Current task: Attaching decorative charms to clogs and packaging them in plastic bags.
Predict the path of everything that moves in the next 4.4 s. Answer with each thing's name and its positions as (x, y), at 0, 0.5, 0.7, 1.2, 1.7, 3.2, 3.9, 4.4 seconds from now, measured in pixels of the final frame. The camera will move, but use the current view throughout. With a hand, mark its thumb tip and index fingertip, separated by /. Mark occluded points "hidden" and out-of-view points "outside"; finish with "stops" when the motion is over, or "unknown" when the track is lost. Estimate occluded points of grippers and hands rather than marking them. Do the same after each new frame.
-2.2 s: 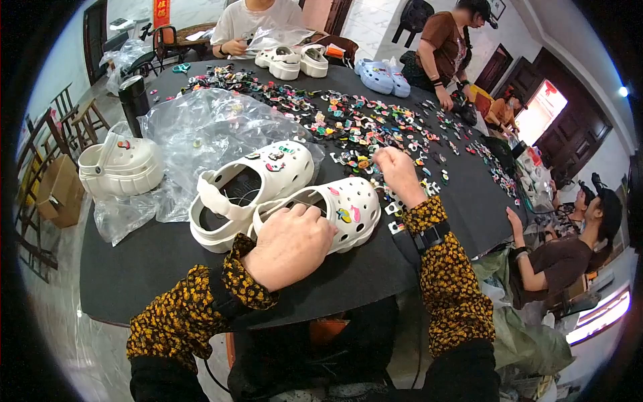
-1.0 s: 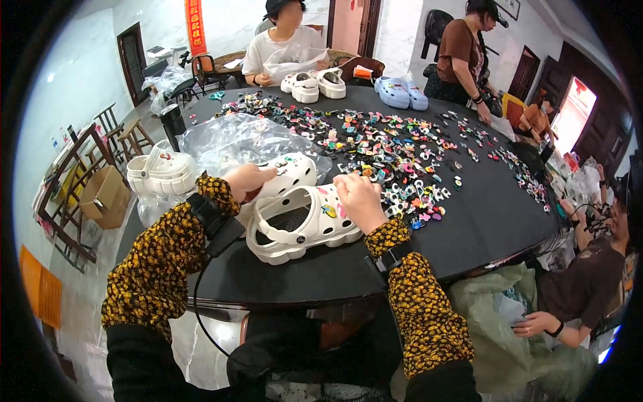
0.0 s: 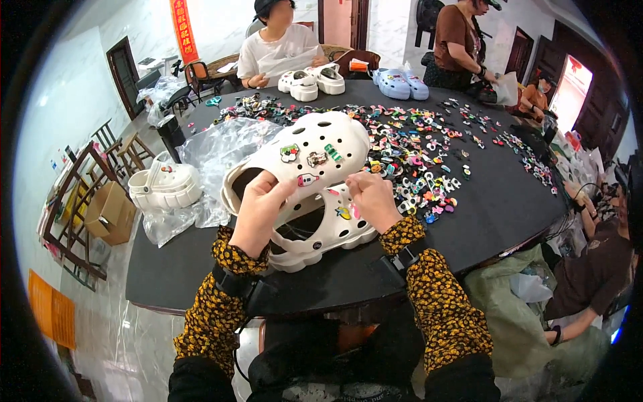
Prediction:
white clog with green lettering and cartoon charms: (296, 164) (303, 169) (306, 176) (320, 181) (337, 180) (335, 184) (347, 190) (336, 184)
green and white flower charm: (289, 154) (303, 164) (312, 175) hidden hidden hidden hidden hidden
left hand: (294, 180)/(299, 173) (300, 183)/(308, 173) (307, 186)/(315, 177) (305, 187)/(314, 179) (309, 183)/(319, 181) (314, 182)/(325, 176) (328, 187)/(336, 188) (298, 153)/(313, 155)
right hand: (349, 181)/(347, 182) (422, 155)/(415, 149) (390, 151)/(379, 138) (320, 171)/(325, 161) (329, 170)/(334, 158) (327, 182)/(344, 186) (420, 161)/(419, 174) (427, 189)/(427, 202)

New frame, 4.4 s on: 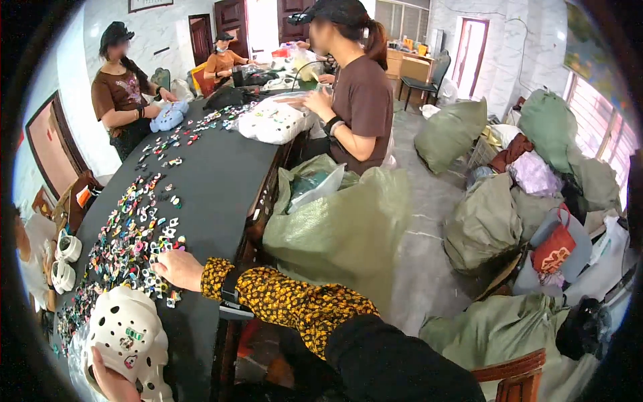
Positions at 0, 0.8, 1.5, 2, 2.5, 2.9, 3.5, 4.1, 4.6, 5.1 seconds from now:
white clog with green lettering and cartoon charms: (121, 337) (96, 354) (112, 382) (116, 383) (113, 376) stops
left hand: (90, 350)/(97, 337) (84, 376)/(84, 368) (105, 380)/(111, 374) (127, 387)/(122, 378) (126, 390)/(117, 380) (118, 393)/(113, 385) (113, 398)/(105, 390) (145, 394)/(140, 388) (151, 391)/(146, 389) (151, 392)/(146, 389)
right hand: (153, 265)/(166, 268) (121, 290)/(121, 287) (130, 310)/(131, 308) (122, 299)/(125, 304) (131, 255)/(130, 253) (138, 268)/(139, 267) (145, 289)/(144, 289) (146, 294)/(145, 293) (142, 301)/(139, 301) (144, 304)/(143, 302)

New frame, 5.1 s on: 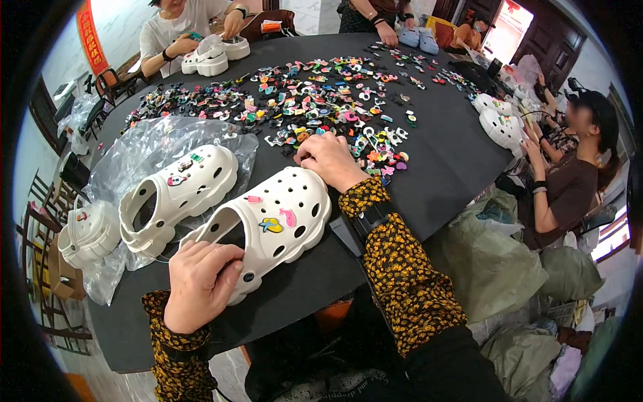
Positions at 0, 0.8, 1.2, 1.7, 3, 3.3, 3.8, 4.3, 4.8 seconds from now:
small blue and pink charm: hidden (320, 125) (322, 133) (311, 133) (297, 177) (295, 176) (294, 187) (279, 185) (272, 174)
right hand: (304, 164)/(303, 160) (326, 126)/(318, 113) (326, 131)/(320, 119) (316, 135)/(308, 127) (305, 183)/(296, 174) (301, 180)/(298, 176) (305, 190)/(301, 184) (287, 190)/(285, 183) (280, 177)/(275, 173)

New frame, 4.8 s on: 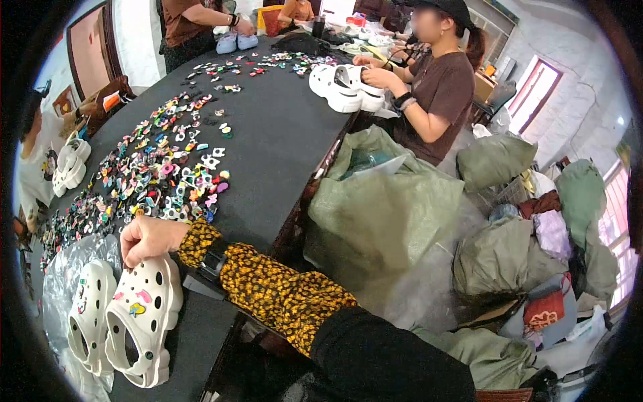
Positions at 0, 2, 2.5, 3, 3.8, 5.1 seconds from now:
small blue and pink charm: (127, 266) (133, 263) (133, 262) (120, 267) (141, 271) (145, 275)
right hand: (132, 266)/(129, 264) (136, 259)/(134, 258) (136, 261)/(133, 260) (129, 262)/(126, 262) (144, 265)/(142, 262) (157, 267)/(145, 271)

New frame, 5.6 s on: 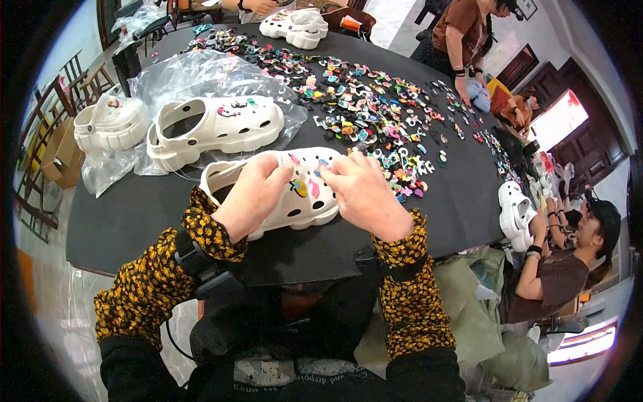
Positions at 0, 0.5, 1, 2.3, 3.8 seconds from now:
right hand: (336, 185)/(325, 173) (329, 184)/(324, 175) (334, 165)/(334, 164) (329, 186)/(322, 175) (314, 169)/(312, 164)

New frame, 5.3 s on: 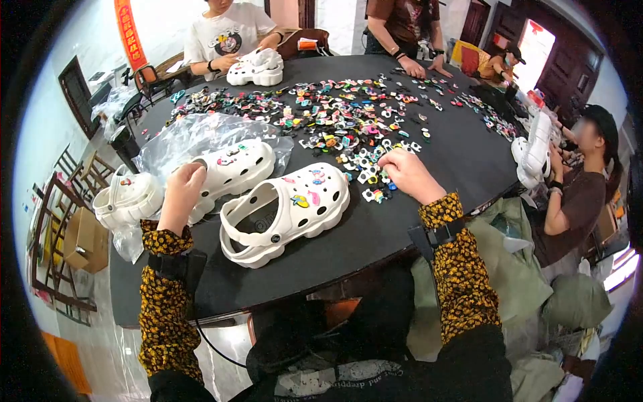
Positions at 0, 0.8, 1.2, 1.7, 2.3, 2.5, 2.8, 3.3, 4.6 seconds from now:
small yellow multicolored charm: hidden hidden hidden hidden (366, 156) (366, 158) (368, 156) (367, 153) (343, 174)
left hand: (199, 168)/(201, 168) (218, 171)/(211, 187) (221, 181)/(220, 190) (220, 182)/(221, 188) (219, 182)/(221, 187) (220, 183)/(222, 188) (220, 182)/(223, 186) stops
right hand: (389, 163)/(384, 163) (379, 175)/(377, 175) (355, 177)/(346, 170) (366, 168)/(365, 163) (369, 162)/(367, 155) (368, 162)/(368, 154) (369, 160)/(368, 151) (366, 158)/(364, 148) (348, 177)/(342, 167)

